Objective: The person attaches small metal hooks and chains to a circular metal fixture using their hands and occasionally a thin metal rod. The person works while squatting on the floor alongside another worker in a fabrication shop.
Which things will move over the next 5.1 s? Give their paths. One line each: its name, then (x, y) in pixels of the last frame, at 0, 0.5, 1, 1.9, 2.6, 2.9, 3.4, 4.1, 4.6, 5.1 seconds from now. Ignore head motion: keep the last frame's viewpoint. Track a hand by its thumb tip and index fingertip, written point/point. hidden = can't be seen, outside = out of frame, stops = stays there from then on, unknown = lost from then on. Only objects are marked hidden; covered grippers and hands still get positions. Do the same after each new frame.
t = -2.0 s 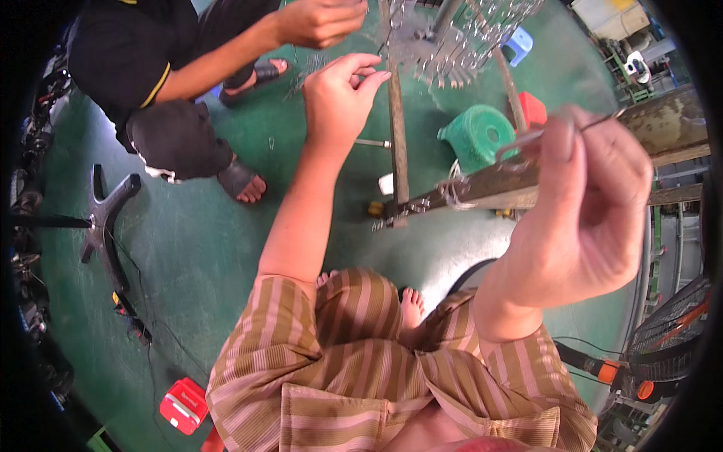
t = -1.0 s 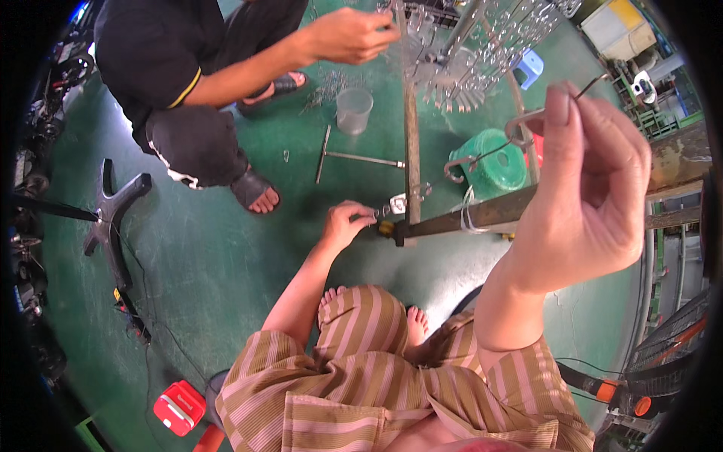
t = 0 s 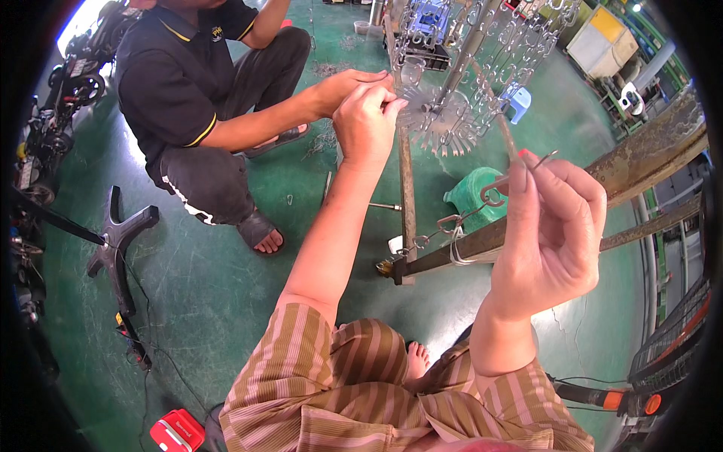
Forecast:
thin wire strung with metal hooks: (483, 206) (482, 206) (481, 203) (482, 190) (483, 160) (487, 159) (500, 165) (496, 180) (488, 198) (490, 207)
small metal snap hook: hidden hidden hidden hidden (395, 239) (386, 231) (374, 215) (369, 159) (340, 200) (321, 228)
left hand: (403, 105)/(388, 104) (403, 100)/(390, 100) (413, 101)/(402, 100) (398, 126)/(385, 111) (390, 250)/(391, 240) (374, 240)/(376, 231) (369, 213)/(373, 206) (366, 161)/(363, 154) (326, 239)/(321, 230) (327, 220)/(321, 219)
right hand: (504, 173)/(530, 161) (500, 175)/(528, 162) (497, 174)/(525, 160) (527, 148)/(539, 141) (525, 104)/(537, 96) (526, 111)/(536, 103) (547, 115)/(555, 111) (543, 131)/(556, 127) (531, 146)/(543, 144) (528, 159)/(539, 154)

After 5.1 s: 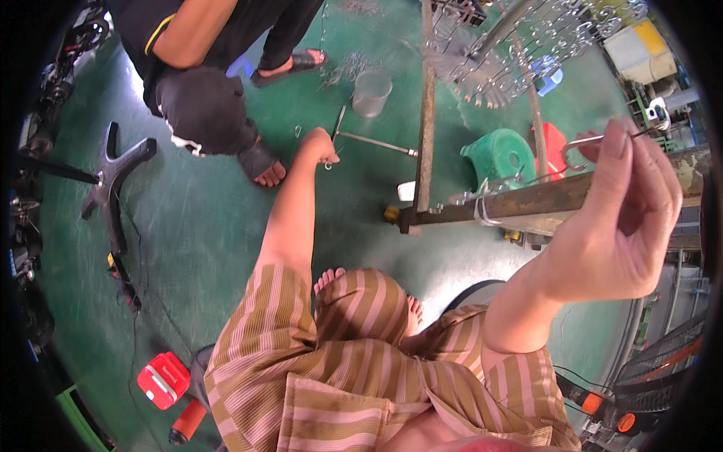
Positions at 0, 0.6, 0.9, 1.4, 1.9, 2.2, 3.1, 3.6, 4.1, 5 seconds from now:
thin wire strung with metal hooks: (560, 171) (554, 162) (550, 158) (551, 155) (549, 152) (551, 157) (547, 155) (544, 155) (547, 162) (549, 147)
small metal snap hook: (328, 164) (432, 34) (442, 37) (442, 32) hidden hidden hidden (444, 30) (441, 30) hidden
left hand: (335, 156)/(330, 154) (425, 35)/(418, 31) (438, 36)/(432, 33) (439, 34)/(432, 32) (445, 34)/(440, 30) (435, 32)/(429, 30) (433, 28)/(427, 26) (439, 30)/(432, 28) (437, 33)/(430, 30) (425, 192)/(430, 171)
right hand: (613, 129)/(624, 128) (591, 130)/(618, 124) (584, 126)/(615, 120) (579, 121)/(613, 114) (578, 120)/(612, 112) (578, 123)/(611, 115) (575, 122)/(608, 115) (572, 123)/(605, 116) (575, 126)/(608, 120) (605, 107)/(621, 112)

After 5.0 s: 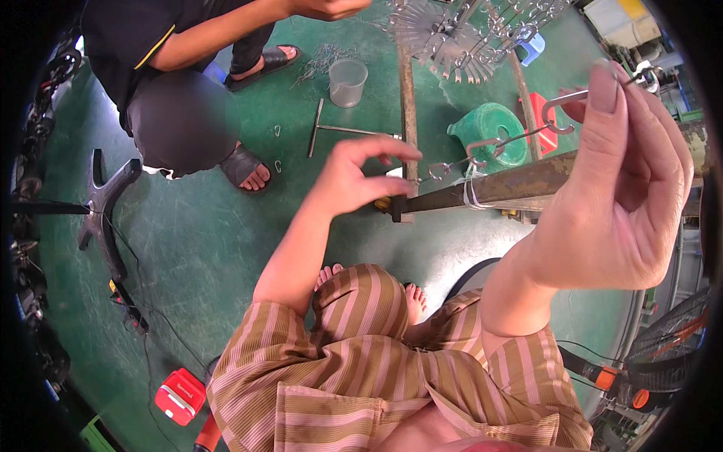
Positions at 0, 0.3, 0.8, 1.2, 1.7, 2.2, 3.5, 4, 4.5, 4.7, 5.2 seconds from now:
thin wire strung with metal hooks: (537, 130) (530, 127) (532, 132) (554, 145) (572, 253) (535, 244) (433, 222) (428, 211) hidden hidden hidden
small metal snap hook: hidden (426, 176) (406, 172) (395, 142) (415, 111) (422, 133) (443, 203) hidden hidden hidden hidden
left hand: (409, 183)/(411, 160) (412, 182)/(419, 169) (392, 177)/(393, 169) (383, 154)/(388, 144) (412, 119)/(413, 109) (416, 143)/(418, 132) (435, 209)/(436, 199) (424, 199)/(432, 172) (426, 250)/(420, 243) (392, 260)/(382, 255) (361, 317)/(344, 265)
right hand: (602, 79)/(621, 85) (598, 77)/(617, 83) (616, 103)/(629, 99) (630, 124)/(647, 119) (619, 245)/(640, 243) (561, 234)/(584, 232) (449, 215)/(452, 211) (440, 223)/(448, 212) (452, 325)/(464, 288) (453, 338)/(459, 300) (401, 310)/(409, 291)

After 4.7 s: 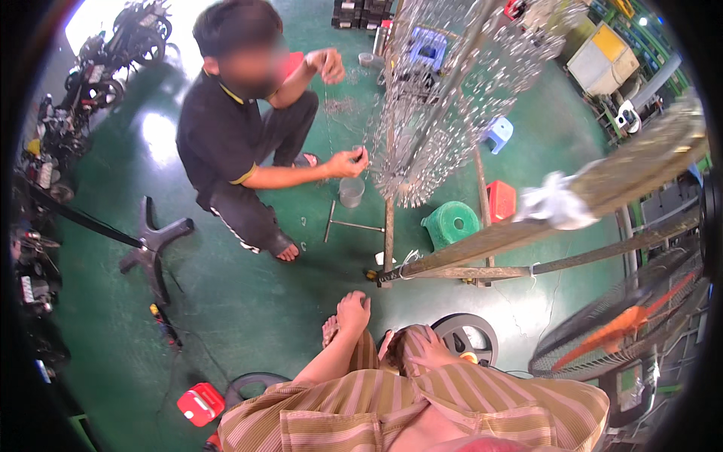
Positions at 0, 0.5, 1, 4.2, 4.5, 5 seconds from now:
left hand: (370, 306)/(364, 303) (349, 326)/(343, 303) (423, 289)/(423, 274) (624, 403)/(623, 402) (615, 416)/(613, 414) (613, 425)/(612, 425)
right hand: (410, 358)/(414, 334) (379, 342)/(385, 331) (395, 402)/(412, 393) unknown

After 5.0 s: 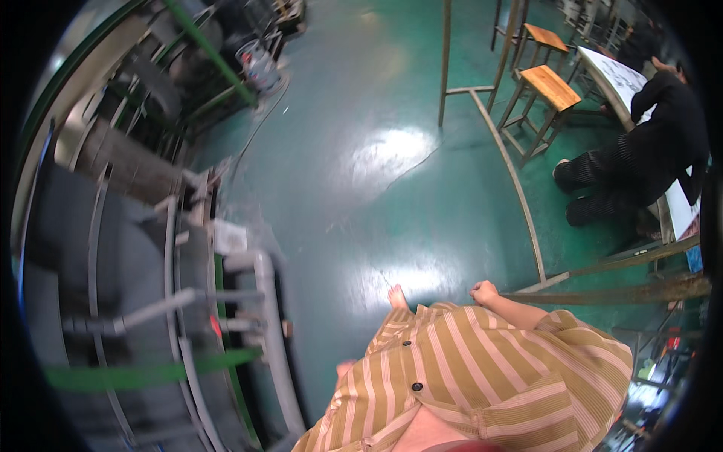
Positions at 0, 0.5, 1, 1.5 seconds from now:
left hand: (355, 359)/(356, 359) (309, 161)/(310, 162) (318, 147)/(321, 148) (371, 22)/(372, 24)
right hand: (469, 293)/(471, 293) (419, 181)/(420, 183) (386, 103)/(389, 105) (406, 65)/(410, 68)

